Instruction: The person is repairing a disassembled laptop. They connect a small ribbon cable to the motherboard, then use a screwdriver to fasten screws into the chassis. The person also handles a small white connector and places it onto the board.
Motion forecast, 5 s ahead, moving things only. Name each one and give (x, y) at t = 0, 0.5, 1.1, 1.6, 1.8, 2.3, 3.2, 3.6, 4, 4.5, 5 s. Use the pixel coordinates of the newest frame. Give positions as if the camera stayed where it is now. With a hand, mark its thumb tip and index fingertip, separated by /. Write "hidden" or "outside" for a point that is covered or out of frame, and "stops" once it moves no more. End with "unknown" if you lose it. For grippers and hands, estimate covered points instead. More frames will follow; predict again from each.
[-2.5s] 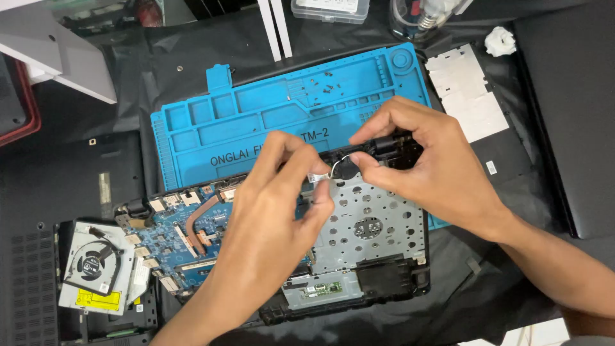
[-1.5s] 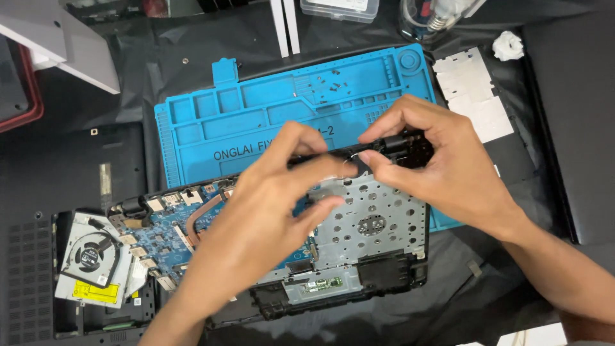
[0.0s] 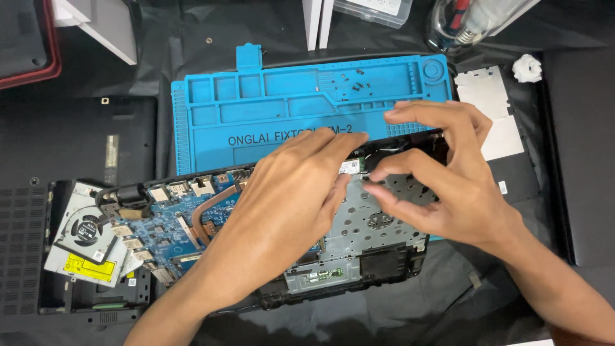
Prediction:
small green wireless card with white label: (351, 167) (352, 167) (354, 168) (353, 172) (353, 171) (354, 172) (356, 175) (355, 174) (355, 175) (355, 175) (359, 179)
thin black and white antenna wires: (381, 151) (381, 152) (383, 153) (381, 157) (381, 157) (377, 160) (380, 162) (380, 162) (380, 163) (379, 163) (385, 166)
left hand: (343, 179)/(359, 138) (345, 180)/(361, 138) (347, 184)/(361, 138) (360, 183)/(363, 144) (363, 187)/(365, 145) (364, 181)/(365, 147) (360, 181)/(366, 147) (364, 181)/(365, 147) (362, 183)/(365, 147) (366, 184)/(365, 150) (371, 188)/(369, 153)
right hand: (371, 193)/(382, 176) (375, 188)/(378, 173) (376, 182)/(386, 171) (375, 189)/(385, 174) (375, 189)/(385, 174) (377, 180)/(384, 178) (375, 186)/(384, 180) (374, 188)/(382, 178) (374, 186)/(383, 178) (374, 189)/(384, 179) (380, 194)/(384, 153)

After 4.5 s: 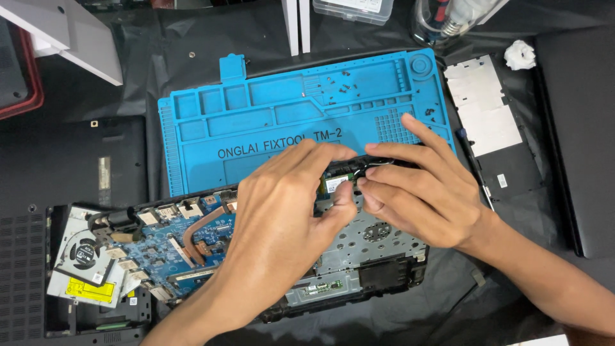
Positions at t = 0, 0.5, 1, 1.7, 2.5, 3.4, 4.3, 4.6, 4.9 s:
right hand: (361, 194)/(370, 184) (366, 201)/(367, 158) (364, 201)/(372, 166) (367, 204)/(368, 160) (367, 197)/(377, 190) stops

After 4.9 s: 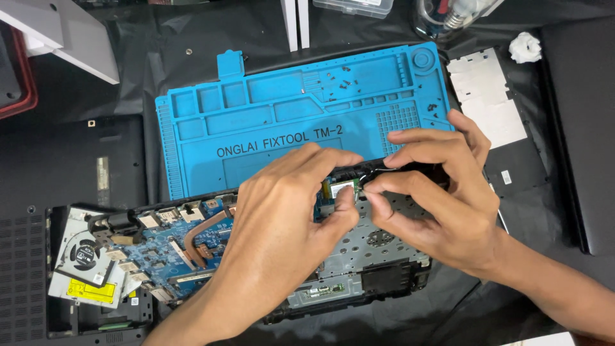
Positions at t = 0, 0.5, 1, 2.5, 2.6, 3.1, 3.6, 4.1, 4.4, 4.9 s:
open laptop chassis with blue motherboard: (283, 245) (283, 245) (283, 245) (284, 245) (284, 245) (285, 243) (284, 242) (284, 245) (285, 260) (302, 248)
small green wireless card with white label: (344, 188) (345, 189) (345, 189) (346, 192) (347, 192) (346, 190) (344, 189) (343, 190) (347, 191) (341, 173)
thin black and white antenna wires: (371, 172) (371, 173) (371, 173) (374, 176) (375, 176) (374, 175) (372, 174) (372, 174) (373, 180) (373, 154)
left hand: (353, 197)/(352, 161) (354, 198)/(353, 162) (355, 198)/(354, 162) (359, 203)/(357, 166) (360, 204)/(358, 165) (355, 199)/(355, 166) (353, 199)/(353, 166) (354, 196)/(351, 165) (358, 196)/(358, 164) (351, 179)/(349, 142)
right hand: (368, 199)/(378, 189) (367, 200)/(377, 190) (368, 201)/(378, 191) (370, 206)/(380, 169) (370, 205)/(380, 169) (366, 203)/(373, 169) (365, 204)/(372, 170) (364, 207)/(372, 171) (372, 217)/(371, 162) (407, 189)/(424, 93)

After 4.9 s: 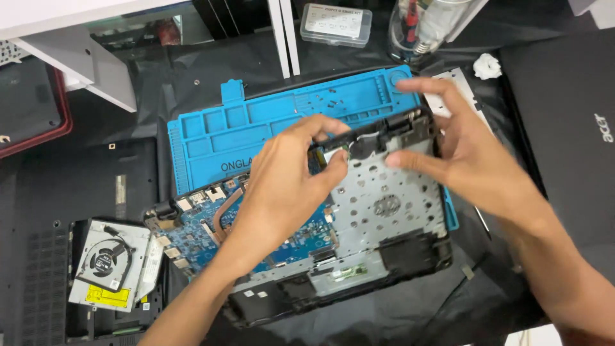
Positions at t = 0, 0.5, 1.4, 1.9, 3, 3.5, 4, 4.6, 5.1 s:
open laptop chassis with blue motherboard: (306, 221) (352, 225) (341, 225) (339, 226) (335, 226) (339, 225) stops
small green wireless card with white label: (335, 155) (322, 163) (314, 169) (314, 172) (313, 171) (316, 171) (321, 173) stops
thin black and white antenna wires: (360, 138) (337, 138) (322, 145) (321, 147) (322, 147) stops
left hand: (344, 157)/(341, 130) (330, 162)/(326, 157) (317, 172)/(317, 167) (317, 174)/(317, 169) (318, 174)/(316, 170) (321, 172)/(318, 169) stops
right hand: (390, 166)/(397, 90) (377, 147)/(384, 86) (335, 173)/(330, 165) (335, 173)/(329, 164) (334, 173)/(321, 134) (331, 175)/(321, 147) (332, 178)/(323, 145) (334, 173)/(320, 138) (342, 179)/(335, 163)

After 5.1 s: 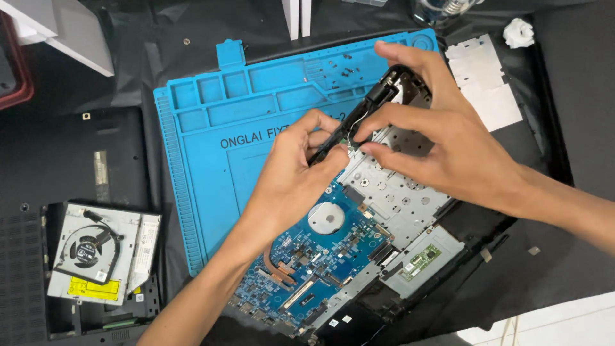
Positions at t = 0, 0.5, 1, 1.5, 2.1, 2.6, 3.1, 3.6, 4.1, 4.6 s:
thin black and white antenna wires: (356, 122) (356, 125) (356, 125) (356, 125) (355, 125) (362, 129) (359, 128) (356, 129) (358, 132) (360, 134)
left hand: (348, 150)/(346, 145) (348, 152)/(349, 145) (347, 153)/(348, 145) (347, 153)/(348, 145) (349, 152)/(346, 147) (353, 154)/(349, 151) (353, 154)/(350, 149) (352, 157)/(347, 152) stops
right hand: (371, 159)/(365, 140) (371, 154)/(367, 142) (369, 163)/(366, 148) (372, 166)/(365, 148) (371, 162)/(365, 148) (372, 161)/(371, 149) (369, 156)/(362, 97) (360, 161)/(354, 117) (366, 158)/(354, 121) (367, 156)/(354, 113)

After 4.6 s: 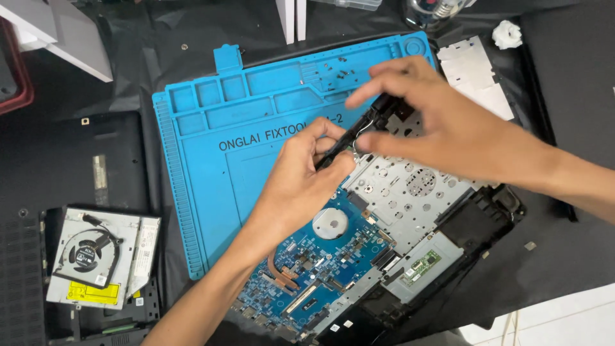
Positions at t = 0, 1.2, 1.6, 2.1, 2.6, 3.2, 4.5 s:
open laptop chassis with blue motherboard: (371, 214) (370, 213) (381, 212) (385, 213) stops
thin black and white antenna wires: (359, 132) (368, 133) (374, 132) stops
left hand: (355, 157)/(354, 150) (354, 162)/(360, 154) (357, 165)/(366, 153) (355, 161)/(363, 151) (359, 163)/(363, 153) (359, 165)/(363, 155) (360, 171)/(361, 155)
right hand: (367, 153)/(353, 111) (386, 170)/(377, 154) (388, 172)/(381, 153) (395, 168)/(379, 143) (401, 167)/(379, 149) (401, 169)/(380, 151) (395, 172)/(379, 145)

